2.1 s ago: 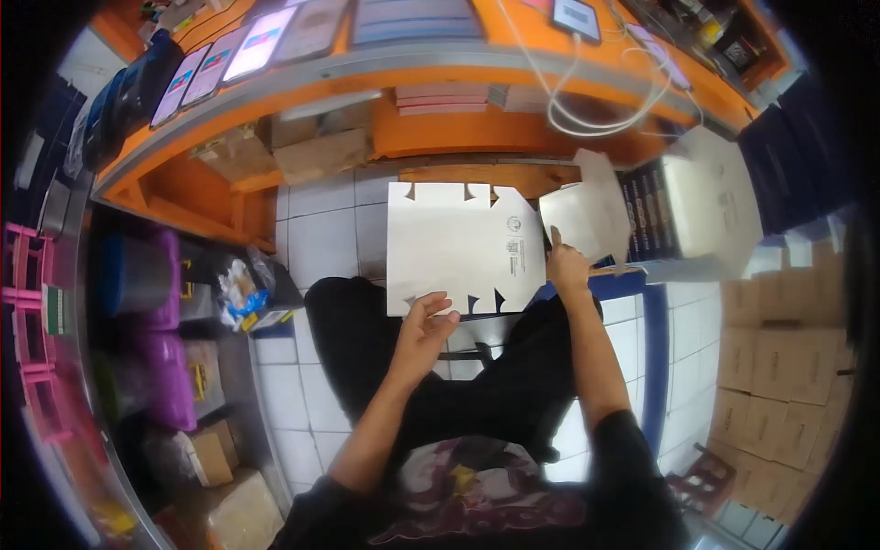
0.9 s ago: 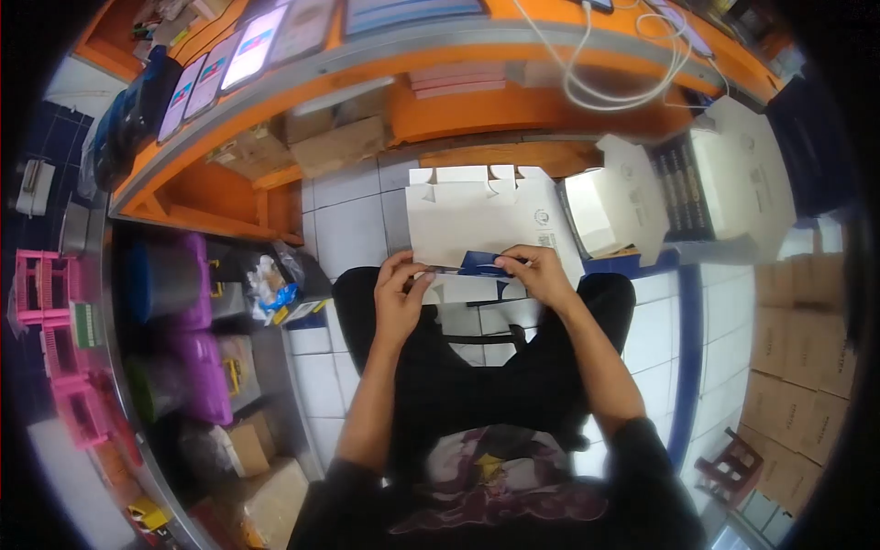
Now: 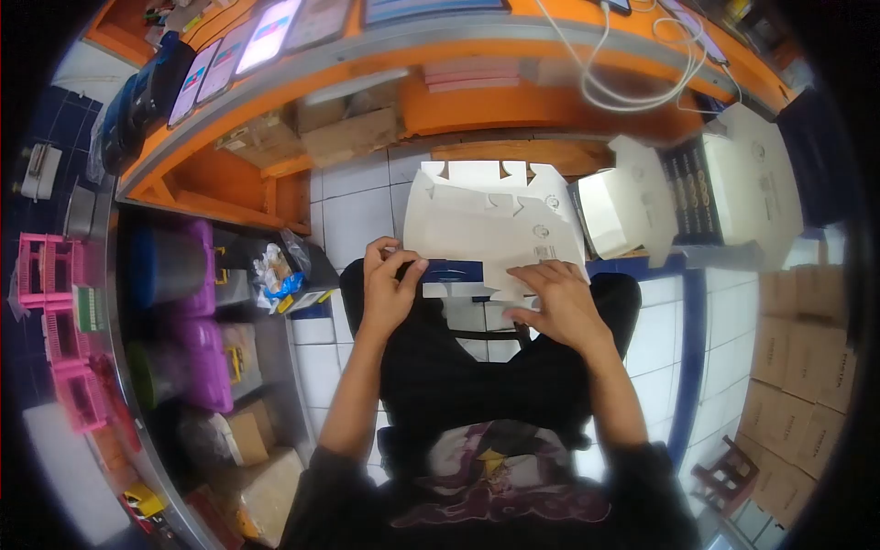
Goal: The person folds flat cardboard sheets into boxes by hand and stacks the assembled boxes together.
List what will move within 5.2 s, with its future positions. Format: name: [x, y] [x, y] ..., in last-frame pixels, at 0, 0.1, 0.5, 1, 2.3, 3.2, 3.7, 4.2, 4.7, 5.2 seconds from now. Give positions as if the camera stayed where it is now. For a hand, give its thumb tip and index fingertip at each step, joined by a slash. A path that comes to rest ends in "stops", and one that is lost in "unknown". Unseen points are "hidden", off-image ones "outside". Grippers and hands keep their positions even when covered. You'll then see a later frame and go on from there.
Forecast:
white-lined cardboard food box: [485, 239] [483, 242] [485, 245] [488, 264] [501, 307] [548, 278] [535, 341] [564, 267] [623, 207] [623, 207]
white-lined cardboard food box: [476, 173] [476, 173] [476, 173] [476, 173] [476, 173] [476, 173] [476, 173] [476, 173] [488, 229] [492, 227]
left hand: [427, 266]/[420, 260] [426, 272]/[419, 267] [465, 301]/[461, 296] [463, 327]/[456, 315] [483, 362]/[491, 331] [491, 349]/[476, 315] [498, 350]/[499, 335] [462, 300]/[465, 278] [429, 278]/[423, 270] [436, 269]/[425, 254]
right hand: [513, 298]/[514, 284] [521, 297]/[524, 285] [512, 302]/[507, 292] [532, 304]/[540, 276] [532, 302]/[518, 292] [504, 325]/[500, 308] [492, 353]/[500, 319] [564, 314]/[552, 291] [491, 299]/[492, 263] [486, 288]/[487, 272]

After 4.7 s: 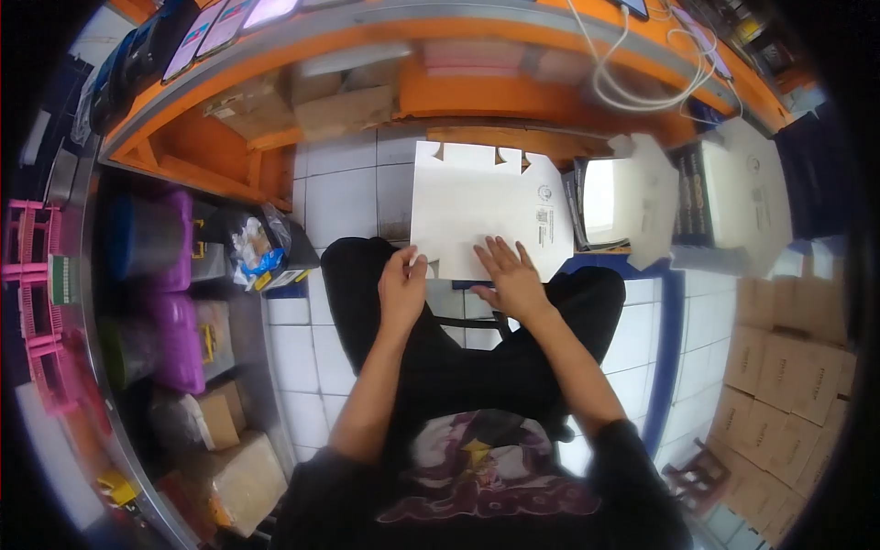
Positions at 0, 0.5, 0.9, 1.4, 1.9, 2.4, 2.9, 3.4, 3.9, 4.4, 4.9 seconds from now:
white-lined cardboard food box: [484, 212] [487, 210] [488, 209] [504, 210] [496, 209] [483, 219] [511, 340] [495, 302] [499, 280] [506, 278] [569, 318]
left hand: [421, 257]/[413, 250] [427, 249]/[416, 233] [438, 243]/[441, 232] [451, 241]/[449, 231] [453, 251]/[449, 247] [483, 301]/[483, 293] [436, 300]/[447, 286] [460, 310]/[466, 300] [486, 341]/[497, 303] [484, 319]/[492, 280] [500, 340]/[505, 322]
right hand: [482, 283]/[484, 246] [476, 272]/[477, 256] [510, 239]/[510, 241] [487, 253]/[488, 245] [523, 256]/[525, 249] [517, 264]/[528, 241] [564, 319]/[540, 287] [543, 304]/[551, 295] [529, 283]/[517, 275] [515, 295]/[496, 286] [487, 329]/[490, 307]

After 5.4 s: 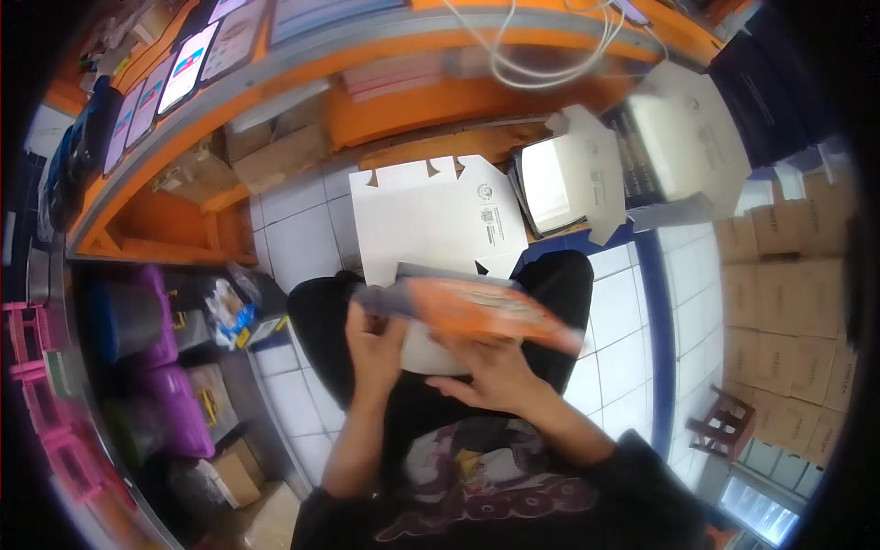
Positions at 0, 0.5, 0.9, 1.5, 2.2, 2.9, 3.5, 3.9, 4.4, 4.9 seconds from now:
white-lined cardboard food box: [461, 316] [578, 179] [570, 188] stops
white-lined cardboard food box: [432, 220] [432, 220] [427, 227] [429, 225] [437, 221] [451, 214] [434, 223] [421, 229] [451, 232] [433, 247]
left hand: [412, 312]/[394, 289] [428, 310]/[427, 295] [380, 273]/[360, 272] [380, 272]/[367, 270] [366, 289]/[359, 270] [381, 290]/[379, 249] [392, 276]/[385, 270] [377, 275]/[372, 269] [427, 300]/[423, 297] [435, 337]/[427, 325]
right hand: [447, 363]/[440, 334] [554, 226]/[552, 202] [477, 260]/[480, 220] [448, 288]/[442, 267] [430, 290]/[431, 276] [441, 254]/[437, 252] [431, 270]/[437, 263] [458, 283]/[461, 268] [471, 290]/[469, 283] [482, 286]/[484, 270]

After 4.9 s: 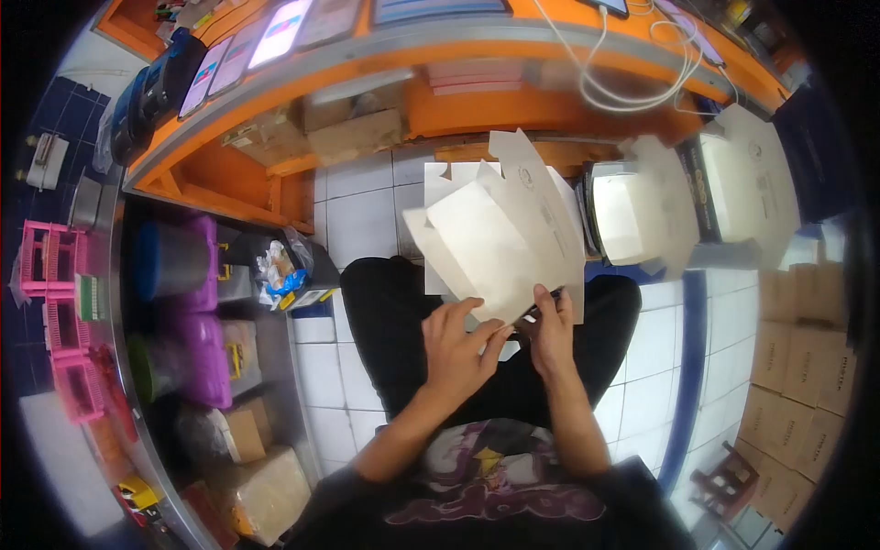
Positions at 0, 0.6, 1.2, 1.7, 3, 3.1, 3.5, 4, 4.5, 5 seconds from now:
white-lined cardboard food box: [502, 241] [507, 324] [517, 312] [526, 309] [530, 344] [538, 336] [582, 287] [646, 199] [639, 199] [634, 193]
white-lined cardboard food box: [443, 183] [443, 183] [443, 183] [443, 183] [443, 183] [443, 183] [443, 183] [443, 183] [443, 183] [492, 228]
left hand: [490, 328]/[485, 314] [442, 350]/[466, 308] [497, 355]/[477, 306] [477, 358]/[485, 332] [489, 342]/[490, 325] [484, 334]/[485, 317] [477, 328]/[464, 290] [468, 315]/[464, 302] [450, 273]/[433, 261] [446, 270]/[425, 262]
right hand: [542, 288]/[544, 273] [567, 312]/[549, 293] [505, 322]/[505, 316] [529, 299]/[515, 292] [482, 368]/[491, 338] [480, 366]/[488, 336] [558, 327]/[552, 300] [606, 208]/[612, 192] [603, 213]/[607, 196] [607, 224]/[607, 201]

